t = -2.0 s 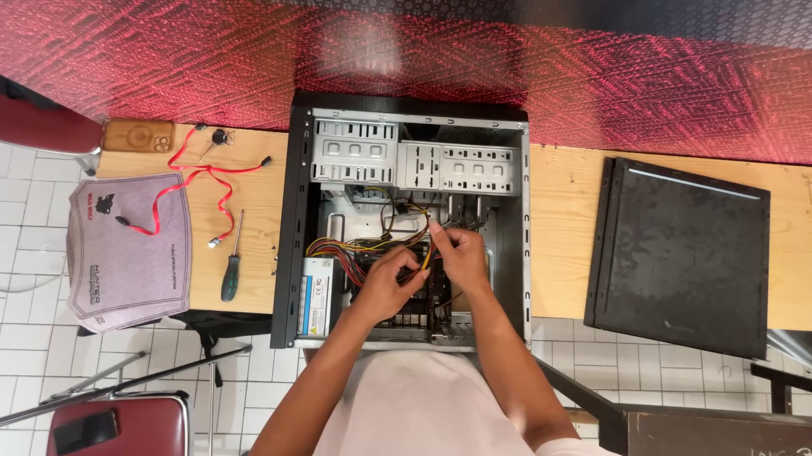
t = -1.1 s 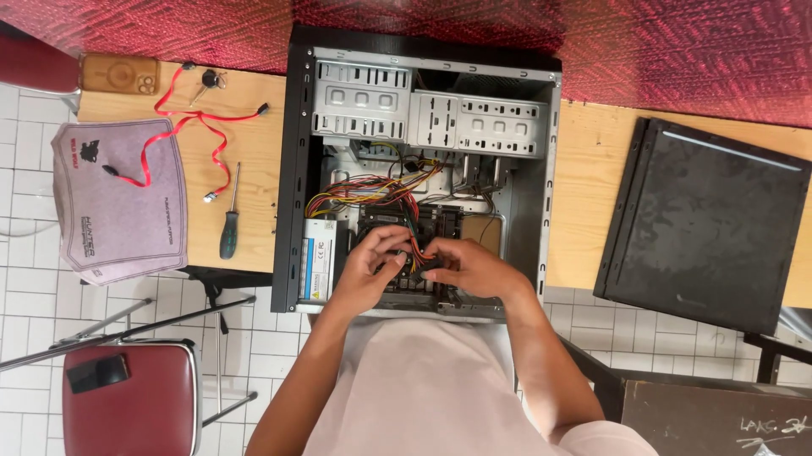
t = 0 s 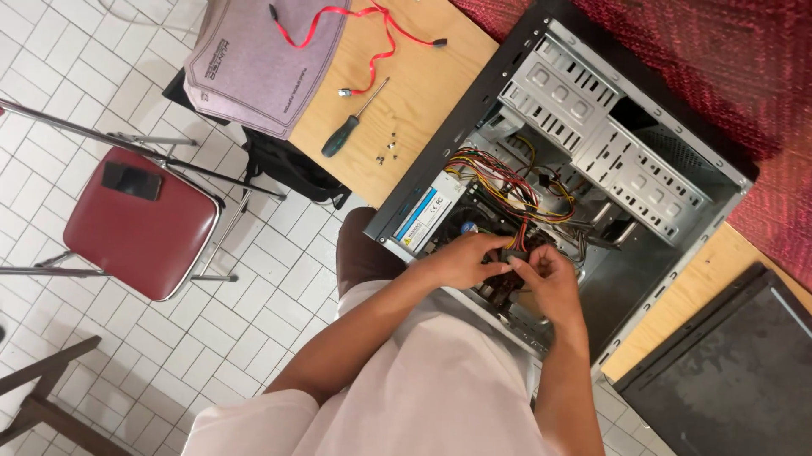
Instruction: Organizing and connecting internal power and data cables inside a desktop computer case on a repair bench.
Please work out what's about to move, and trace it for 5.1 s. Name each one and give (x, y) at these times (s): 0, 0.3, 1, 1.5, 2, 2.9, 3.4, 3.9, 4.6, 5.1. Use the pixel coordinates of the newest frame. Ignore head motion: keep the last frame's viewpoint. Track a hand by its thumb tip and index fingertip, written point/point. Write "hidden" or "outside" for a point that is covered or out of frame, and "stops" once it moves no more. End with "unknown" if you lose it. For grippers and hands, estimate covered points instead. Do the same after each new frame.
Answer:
multicolored main power cable bundle: (521, 233) (521, 232) (536, 241) (525, 253) (522, 248) (519, 232) (528, 237) (522, 221) (530, 225) (514, 231)
left hand: (506, 262)/(515, 235) (506, 260)/(520, 236) (515, 278)/(525, 243) (515, 292)/(518, 273) (533, 310)/(518, 285) (535, 244)/(528, 241) (544, 280)/(508, 264) (537, 277)/(521, 272) (513, 270)/(512, 252) (495, 264)/(498, 255)
right hand: (515, 261)/(530, 268) (517, 261)/(516, 266) (523, 268)/(512, 262) (530, 249)/(521, 247) (524, 276)/(521, 256) (523, 214)/(520, 218) (528, 212)/(526, 220) (528, 210)/(520, 218) (514, 245)/(526, 234) (506, 265)/(514, 260)

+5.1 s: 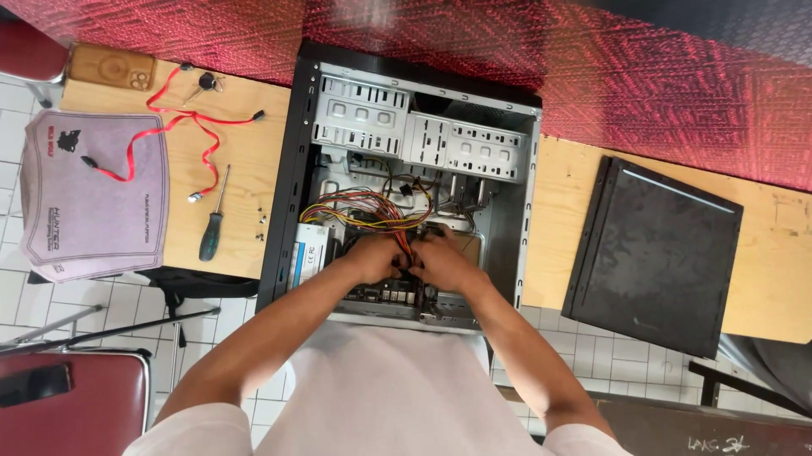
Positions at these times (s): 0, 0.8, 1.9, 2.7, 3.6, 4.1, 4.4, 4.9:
multicolored main power cable bundle: (402, 239) (395, 247) (389, 245) (383, 243) (385, 237) (387, 242) stops
left hand: (403, 275)/(403, 266) (390, 251)/(385, 234) (386, 250)/(381, 233) (379, 246)/(388, 236) (381, 239)/(385, 239) (378, 241)/(384, 239) (377, 241)/(379, 243) (374, 243)/(375, 247)
right hand: (410, 272)/(416, 264) (409, 277)/(415, 274) (406, 277)/(411, 277) (393, 255)/(402, 266) (412, 265)/(405, 264) (412, 265)/(406, 267) (414, 267)/(408, 269) (404, 279)/(405, 277)

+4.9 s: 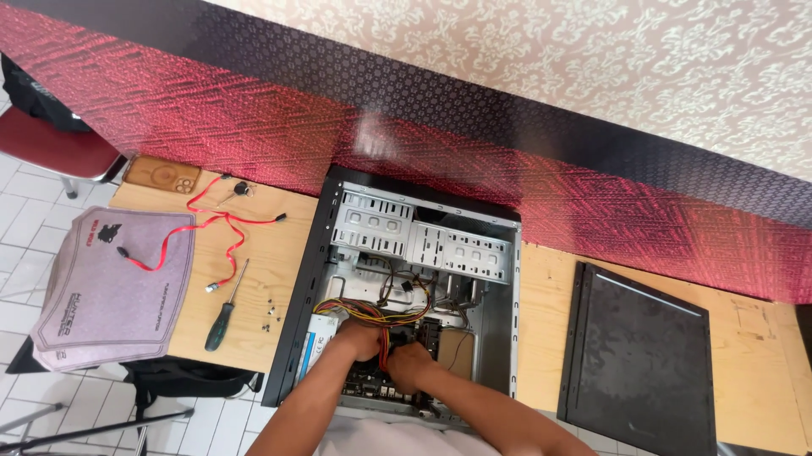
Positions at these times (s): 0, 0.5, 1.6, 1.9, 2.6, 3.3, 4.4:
multicolored main power cable bundle: (384, 345) (382, 340) (381, 344) (381, 344) (390, 327) stops
yellow and black power cable: hidden hidden hidden hidden hidden (359, 382) (434, 318)
left hand: (374, 341)/(374, 345) (375, 343)/(372, 327) (376, 344)/(373, 330) (376, 338)/(373, 324) (380, 329)/(376, 314) (347, 356)/(353, 332) (422, 394)/(419, 373)
right hand: (401, 380)/(402, 378) (396, 378)/(398, 372) (396, 364)/(398, 372) (398, 364)/(398, 370) (389, 347)/(392, 327) (387, 347)/(381, 354) (447, 317)/(401, 331)

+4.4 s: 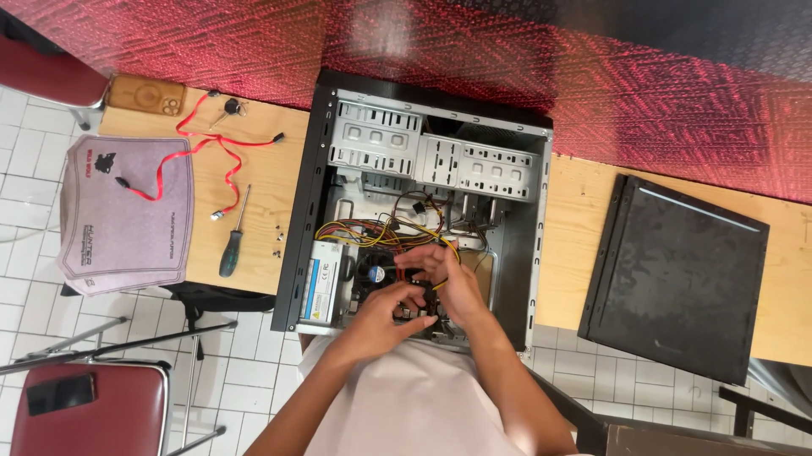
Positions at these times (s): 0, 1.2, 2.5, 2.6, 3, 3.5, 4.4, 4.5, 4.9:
yellow and black power cable: (443, 242) (417, 252) (408, 269) (407, 268) (398, 276) (402, 277) (397, 270) (394, 271) (384, 283)
left hand: (429, 320)/(427, 299) (391, 291)/(392, 292) (380, 273)/(386, 263) (381, 273)/(385, 262) (358, 236)/(369, 232) (404, 147)/(406, 140) (390, 147)/(393, 148) (386, 152)/(391, 149) (399, 226)/(400, 222)
right hand: (457, 241)/(408, 256) (407, 289)/(399, 284) (417, 297)/(424, 303) (418, 296)/(424, 303) (415, 294)/(416, 300) (412, 298)/(415, 308) (408, 299)/(408, 303) (407, 298)/(406, 300) (400, 311)/(409, 302)

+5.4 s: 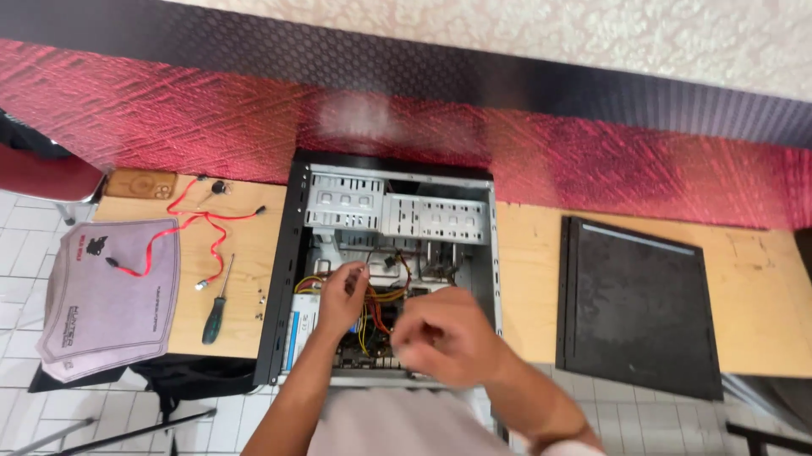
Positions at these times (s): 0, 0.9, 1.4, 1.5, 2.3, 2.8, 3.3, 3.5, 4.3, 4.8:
yellow and black power cable: (363, 336) (363, 336) (363, 336) (363, 336) (363, 336) (360, 313) (357, 318) (367, 330) stops
drive power cable with black connectors: (403, 267) (403, 267) (403, 267) (403, 267) (403, 267) (403, 267) (406, 269) (415, 266) (386, 273) (409, 281)
left hand: (366, 273)/(368, 268) (359, 276)/(354, 263) (360, 277)/(355, 261) (359, 276)/(353, 264) (278, 299)/(274, 292) (376, 332)/(360, 318) (364, 323)/(355, 311) (346, 311)/(334, 297) (371, 272)/(373, 258) (389, 302)/(402, 298)
right hand: (397, 343)/(400, 349) outside/(365, 443) (349, 341)/(341, 346) (371, 297)/(366, 307) (383, 314)/(387, 307) (376, 316)/(398, 283) (414, 275)/(398, 268) (412, 276)/(399, 280) (395, 304)/(376, 291) (419, 264)/(405, 266)

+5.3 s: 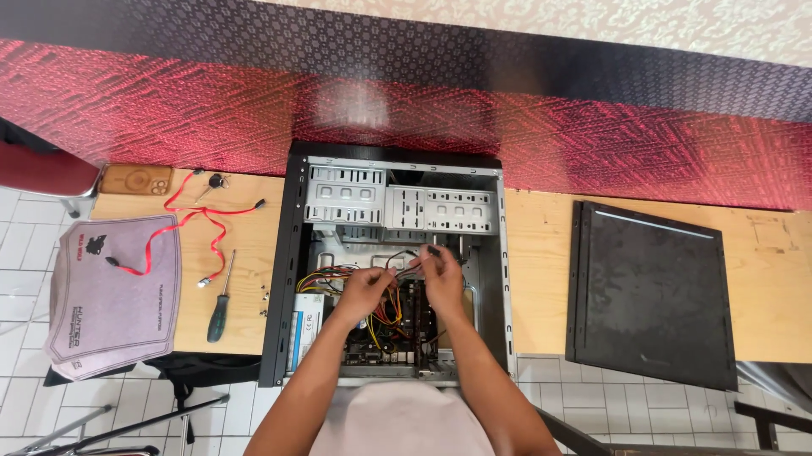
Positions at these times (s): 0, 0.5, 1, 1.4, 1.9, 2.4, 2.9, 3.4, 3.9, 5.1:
multicolored main power cable bundle: (384, 308) (384, 308) (384, 308) (384, 308) (384, 308) (384, 308) (384, 308) (384, 308) (359, 302) (359, 311)
drive power cable with black connectors: (412, 263) (418, 274) (417, 275) (417, 275) (429, 280) (461, 246) (507, 237) (476, 240) (473, 249) (473, 249)
left hand: (392, 272)/(397, 284) (381, 265)/(377, 251) (405, 280)/(404, 272) (407, 288)/(401, 276) (379, 275)/(384, 260) (349, 277)/(354, 263) (364, 316)/(363, 298) (363, 290)/(375, 297) (380, 343)/(368, 329) (317, 318)/(271, 295)
right hand: (424, 251)/(419, 248) (455, 259)/(451, 260) (428, 269)/(421, 267) (424, 274)/(420, 274) (430, 273)/(430, 262) (450, 271)/(466, 236) (508, 241)/(516, 225) (481, 251)/(500, 235) (362, 318)/(363, 294) (371, 292)/(379, 277)

